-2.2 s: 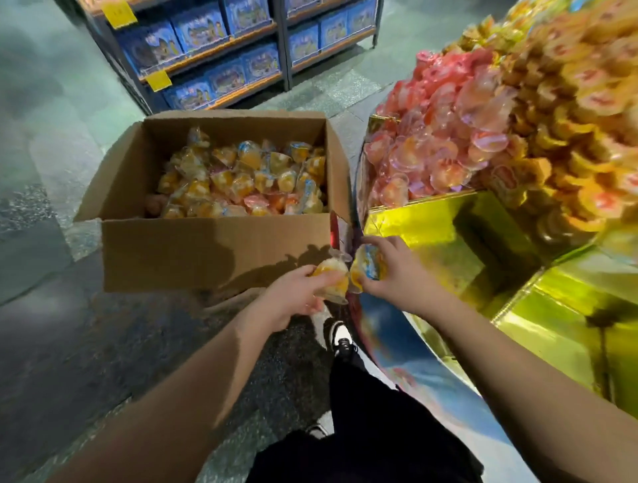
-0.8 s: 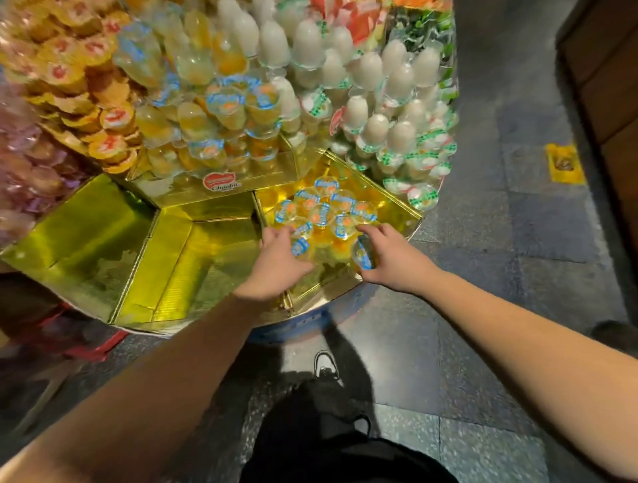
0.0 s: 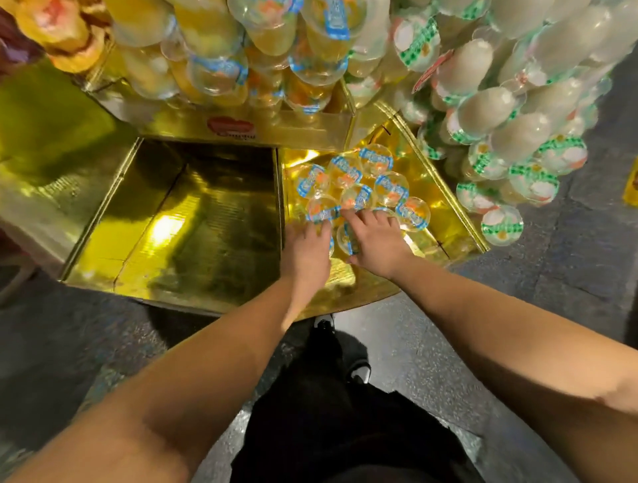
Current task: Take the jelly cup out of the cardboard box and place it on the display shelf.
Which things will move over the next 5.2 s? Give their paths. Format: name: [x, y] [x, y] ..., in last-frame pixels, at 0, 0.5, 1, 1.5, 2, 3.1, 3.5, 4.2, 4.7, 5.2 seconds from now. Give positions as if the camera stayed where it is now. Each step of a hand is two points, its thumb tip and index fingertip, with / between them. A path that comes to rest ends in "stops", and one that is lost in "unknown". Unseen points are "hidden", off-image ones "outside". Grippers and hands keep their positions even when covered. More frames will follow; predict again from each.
yellow jelly cup with blue-printed lid: [327, 245] [326, 244] [326, 244] [325, 243] [314, 240] stops
left hand: [324, 265]/[321, 227] [322, 249]/[322, 227] [313, 248]/[318, 231] [329, 259]/[326, 234] [211, 352]/[202, 326] outside outside outside outside outside
right hand: [346, 258]/[345, 205] [341, 259]/[338, 212] [341, 255]/[348, 216] [366, 257]/[371, 229] [317, 321]/[315, 294] outside outside outside outside outside

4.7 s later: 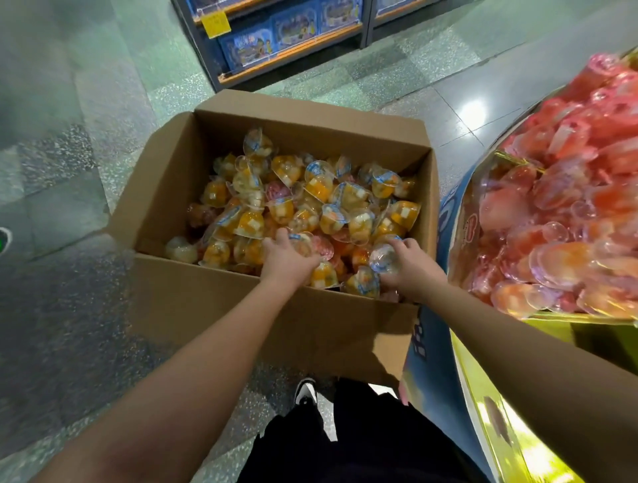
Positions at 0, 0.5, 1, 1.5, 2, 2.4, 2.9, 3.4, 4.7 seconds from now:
yellow jelly cup with blue-printed lid: [300, 245] [441, 332] outside outside outside outside outside outside outside
yellow jelly cup with blue-printed lid: [384, 259] [537, 404] outside outside hidden outside outside outside outside
left hand: [319, 255]/[284, 229] [442, 343]/[420, 271] outside outside outside outside outside outside outside
right hand: [376, 273]/[385, 235] [491, 390]/[542, 351] outside outside outside outside outside outside outside

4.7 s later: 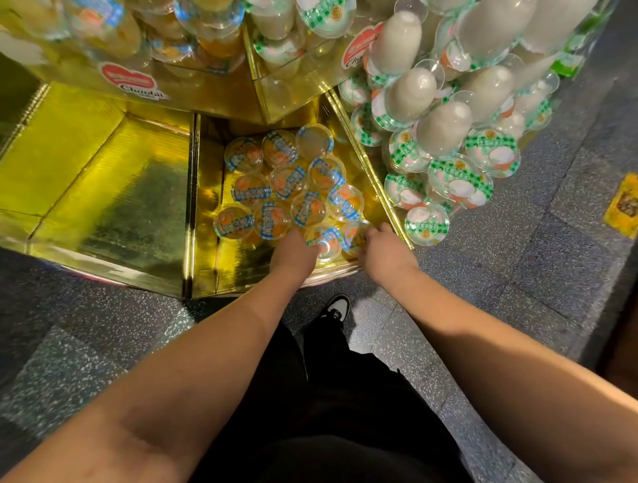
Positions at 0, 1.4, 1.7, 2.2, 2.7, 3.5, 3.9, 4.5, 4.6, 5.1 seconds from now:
left hand: [320, 245]/[300, 242] [315, 241]/[302, 254] [188, 219]/[183, 229] outside outside outside outside outside outside outside
right hand: [365, 249]/[369, 233] [369, 241]/[365, 215] [271, 182]/[286, 168] outside outside outside outside outside outside outside

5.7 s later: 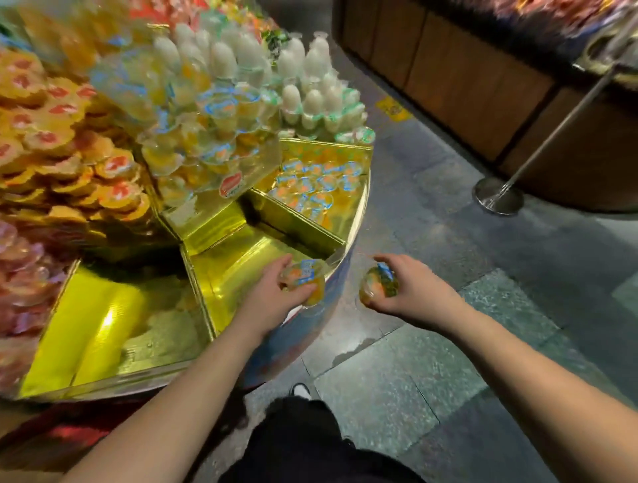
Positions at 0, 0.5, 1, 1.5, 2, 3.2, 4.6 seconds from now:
yellow jelly cup with blue-printed lid: [303, 278] [329, 190] [318, 184] [334, 196] [335, 212] [336, 218] hidden
yellow jelly cup with blue-printed lid: [378, 285] [389, 180] [356, 153] [348, 166] [344, 187] [346, 195] [353, 176]
left hand: [316, 289]/[292, 254] [338, 193]/[321, 170] [328, 192]/[306, 178] [349, 196]/[317, 194] [349, 212]/[314, 212] [350, 218]/[318, 215] [209, 267]/[194, 279]
right hand: [365, 303]/[372, 256] [381, 198]/[383, 169] [355, 171]/[345, 151] [353, 182]/[331, 168] [349, 199]/[328, 187] [347, 210]/[328, 196] [224, 211]/[225, 210]

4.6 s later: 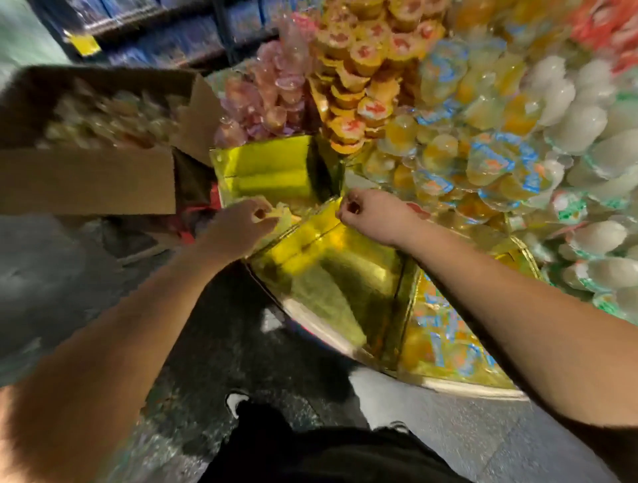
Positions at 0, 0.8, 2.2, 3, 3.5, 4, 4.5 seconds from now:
yellow jelly cup with blue-printed lid: hidden hidden [54, 114] [65, 173] [238, 268] [433, 340] [429, 344]
yellow jelly cup with blue-printed lid: hidden hidden [127, 122] [158, 186] [322, 317] [541, 450] [571, 368]
left hand: [276, 219]/[269, 213] [38, 165]/[40, 172] [61, 114]/[45, 116] [65, 184]/[65, 164] [235, 280]/[252, 248] [431, 363]/[444, 316] [424, 354]/[430, 339]
right hand: [340, 210]/[347, 212] [117, 157]/[129, 153] [122, 128]/[131, 109] [142, 201]/[179, 178] [306, 328]/[349, 310] [523, 473]/[562, 442] [554, 383]/[599, 355]

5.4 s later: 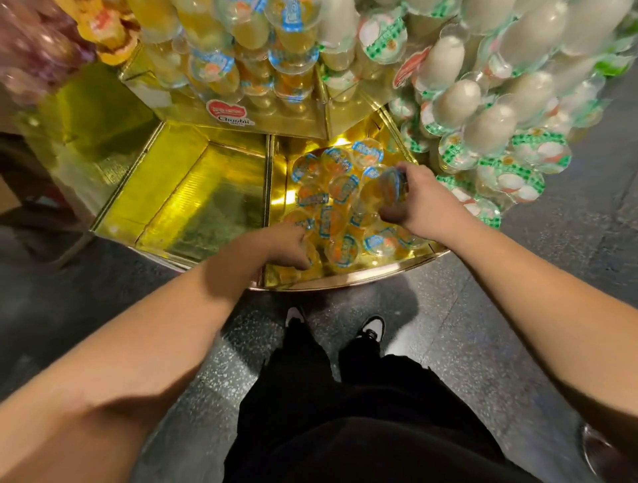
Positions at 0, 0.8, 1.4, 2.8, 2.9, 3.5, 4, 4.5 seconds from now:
yellow jelly cup with blue-printed lid: [307, 256] [309, 264] [303, 262] hidden hidden [289, 272] [289, 269] [295, 271]
yellow jelly cup with blue-printed lid: [385, 189] [389, 187] [375, 186] [370, 198] [370, 199] [378, 205] [382, 210] [382, 211]
left hand: [306, 267]/[301, 240] [319, 259]/[310, 252] [314, 260]/[307, 245] [313, 278]/[300, 244] [312, 277]/[302, 247] [293, 257]/[298, 250] [292, 251]/[294, 251] [291, 249]/[292, 249]
right hand: [376, 214]/[394, 164] [387, 206]/[405, 164] [374, 202]/[391, 164] [368, 215]/[383, 174] [367, 215]/[381, 175] [377, 221]/[391, 184] [381, 225]/[394, 191] [381, 225]/[392, 191]

